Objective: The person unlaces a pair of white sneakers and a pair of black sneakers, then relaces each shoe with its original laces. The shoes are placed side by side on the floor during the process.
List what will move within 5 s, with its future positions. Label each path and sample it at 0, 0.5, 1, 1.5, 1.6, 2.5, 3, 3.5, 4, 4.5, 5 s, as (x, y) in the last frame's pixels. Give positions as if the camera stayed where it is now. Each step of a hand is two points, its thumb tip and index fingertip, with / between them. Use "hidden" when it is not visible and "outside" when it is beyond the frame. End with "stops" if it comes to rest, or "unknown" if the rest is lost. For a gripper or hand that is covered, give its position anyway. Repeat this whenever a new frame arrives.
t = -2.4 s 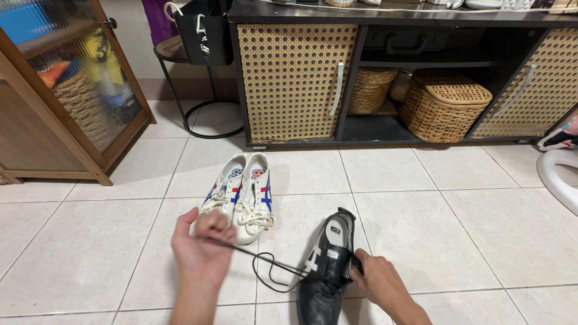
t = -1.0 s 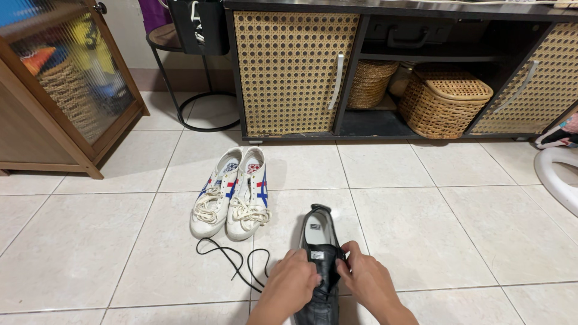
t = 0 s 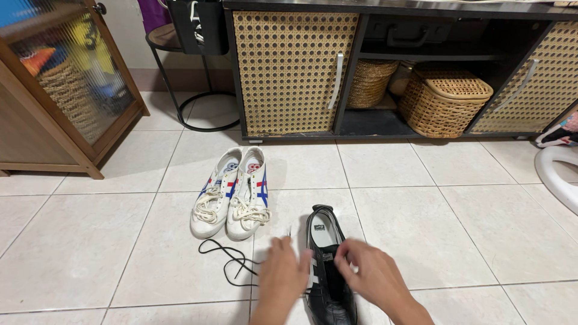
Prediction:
black sneaker with white stripes: (327, 270) (317, 268) (311, 276) (323, 268) (322, 269) (329, 264) (321, 264) (329, 263) (323, 263) (321, 264) (318, 266)
black shoelace: (242, 265) (256, 261) (358, 288) (269, 278) (269, 278) (283, 268) (254, 257) (264, 264) (236, 255) (220, 248) (220, 248)
left hand: (304, 255)/(282, 243) (299, 264)/(293, 264) (297, 266)/(291, 263) (322, 286)/(317, 277) (328, 297)/(323, 295) (270, 222)/(251, 245) (182, 209)/(193, 232) (244, 212)/(229, 235) (217, 221)/(194, 223) (315, 270)/(299, 251) (311, 271)/(300, 268)
right hand: (339, 263)/(346, 259) (346, 254)/(343, 265) (432, 223)/(421, 221) (332, 274)/(341, 284) (336, 273)/(342, 283) (339, 262)/(354, 271) (335, 264)/(350, 274) (343, 260)/(356, 270) (340, 264)/(350, 277) (333, 265)/(338, 260) (315, 297)/(324, 296)

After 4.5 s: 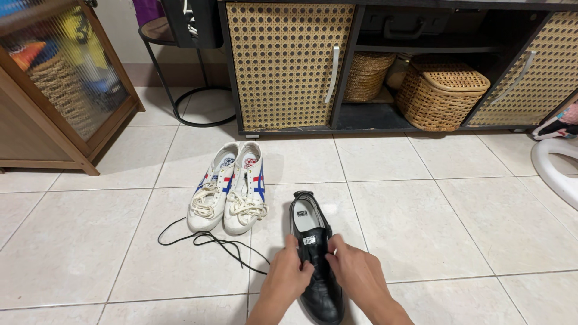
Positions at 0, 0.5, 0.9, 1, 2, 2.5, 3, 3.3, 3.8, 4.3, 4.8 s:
black shoelace: (217, 242) (217, 242) (217, 242) (217, 242) (356, 240) (365, 285) (276, 267) (251, 188) (273, 136) (304, 155) (298, 209)
left hand: (310, 263)/(295, 245) (307, 264)/(295, 262) (305, 267)/(295, 262) (307, 267)/(296, 263) (306, 264)/(295, 268) (304, 270)/(294, 271) (327, 271)/(321, 274) (147, 131)/(160, 151) (166, 6)/(171, 43) (277, 128)/(270, 147) (219, 202)/(202, 197)
right hand: (328, 258)/(334, 253) (311, 290)/(320, 289) (312, 284)/(320, 288) (313, 284)/(322, 288) (421, 200)/(411, 205) (388, 223)/(390, 217) (324, 273)/(344, 263) (325, 274)/(342, 271) (305, 245)/(289, 228) (293, 246)/(296, 249) (348, 204)/(339, 227)

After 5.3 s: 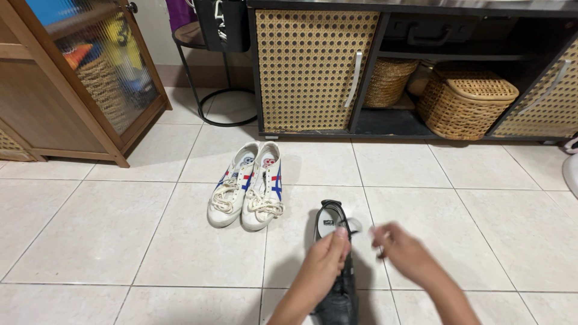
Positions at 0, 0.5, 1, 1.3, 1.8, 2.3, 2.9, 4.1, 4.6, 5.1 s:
black sneaker with white stripes: (337, 266) (323, 261) (323, 260) (319, 240) (314, 202) (308, 182) stops
black shoelace: (350, 229) (331, 226) (284, 272) (291, 264) (293, 228) (303, 236) (306, 235) (313, 196) (311, 201) (311, 201)
left hand: (339, 233)/(343, 259) (314, 198)/(325, 221) (303, 240)/(291, 252) (309, 265)/(303, 266) (302, 243)/(297, 230) (295, 231)/(302, 240) (297, 204)/(293, 217) (290, 207)/(296, 206) (317, 230)/(320, 232) (317, 241)/(320, 247)
right hand: (365, 239)/(371, 236) (317, 272)/(332, 261) (331, 269)/(347, 256) (329, 264)/(340, 251) (306, 235)/(333, 209) (298, 211)/(327, 186) (328, 228)/(318, 235) (309, 199)/(309, 184) (535, 284)/(534, 270) outside

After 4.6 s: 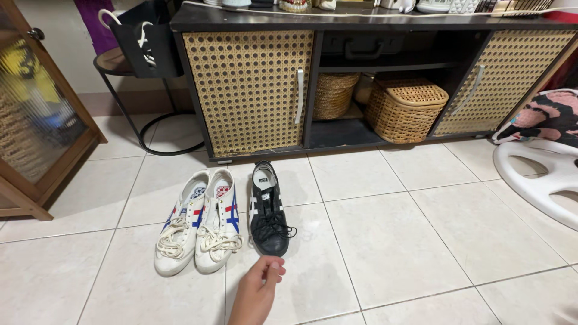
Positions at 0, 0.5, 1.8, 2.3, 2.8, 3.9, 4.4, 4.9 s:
black sneaker with white stripes: hidden hidden (301, 302) (300, 297) (299, 299) (297, 308) (302, 304) (293, 311)
black shoelace: hidden hidden (300, 312) (299, 315) (299, 315) outside (308, 284) outside
left hand: (276, 264)/(281, 265) (277, 279)/(282, 284) outside/(277, 313) (284, 319)/(280, 324) unknown
right hand: (488, 287)/(486, 271) (528, 303)/(539, 291) outside/(323, 315) (312, 313)/(324, 306) (315, 305)/(322, 308) (303, 318)/(302, 290) (319, 267)/(311, 259) (298, 316)/(293, 297)

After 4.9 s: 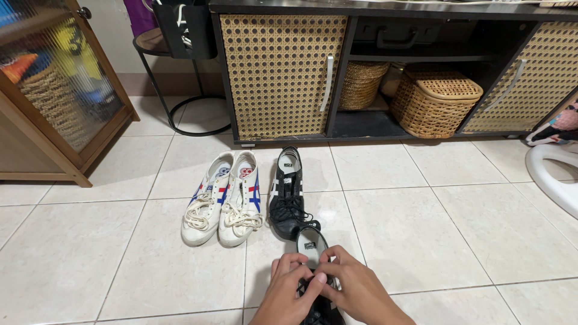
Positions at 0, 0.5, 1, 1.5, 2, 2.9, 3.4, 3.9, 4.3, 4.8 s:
black sneaker with white stripes: (316, 283) (320, 290) (320, 290) (323, 288) (317, 282) (312, 291) (331, 284) (311, 297) (316, 294) (314, 292)
black shoelace: (319, 298) (346, 249) (319, 300) (327, 301) (270, 265) (246, 289) (340, 263) (376, 282) (323, 304) (323, 302)
left hand: (321, 277)/(312, 282) (293, 246)/(306, 263) (305, 275)/(298, 252) (320, 292)/(321, 290) (236, 217)/(228, 242) (301, 284)/(293, 290) (299, 271)/(293, 280) (295, 289)/(283, 294) (302, 299)/(308, 291) (318, 300)/(318, 297)
right hand: (321, 288)/(317, 271) (384, 224)/(369, 225) (333, 265)/(352, 267) (334, 277)/(349, 285) (341, 280)/(353, 290) (314, 306)/(325, 302) (376, 225)/(377, 250) (435, 221)/(420, 215) (322, 285)/(340, 283) (330, 284)/(339, 290)

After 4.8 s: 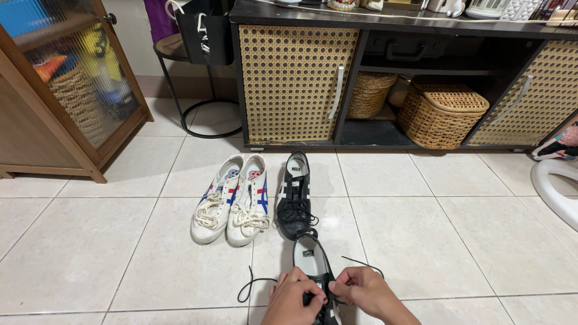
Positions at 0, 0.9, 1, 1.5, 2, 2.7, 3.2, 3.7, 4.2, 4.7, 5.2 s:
black sneaker with white stripes: (316, 292) (316, 295) (315, 293) (311, 296) (313, 295) (312, 290) (326, 284) (315, 292) (319, 294) stops
black shoelace: (323, 302) (253, 300) (253, 300) (307, 314) (311, 312) (328, 292) (340, 264) (353, 273) (320, 315) (329, 311) (290, 280)
left hand: (319, 300)/(319, 297) (310, 285)/(295, 284) (306, 284)/(294, 289) (301, 287)/(289, 291) (303, 288)/(290, 294) (298, 282)/(286, 285) (301, 282)/(291, 283) (296, 283)/(287, 282) (311, 280)/(302, 276) (328, 314)/(324, 304) (270, 235)/(278, 241)
right hand: (331, 285)/(339, 292) (328, 309)/(328, 298) (327, 309)/(328, 302) (315, 323)/(326, 315) (325, 319)/(327, 302) (339, 260)/(339, 287) (385, 233)/(366, 249) (402, 230)/(388, 236) (344, 273)/(362, 282) (336, 281)/(342, 291) (335, 289)/(347, 293)

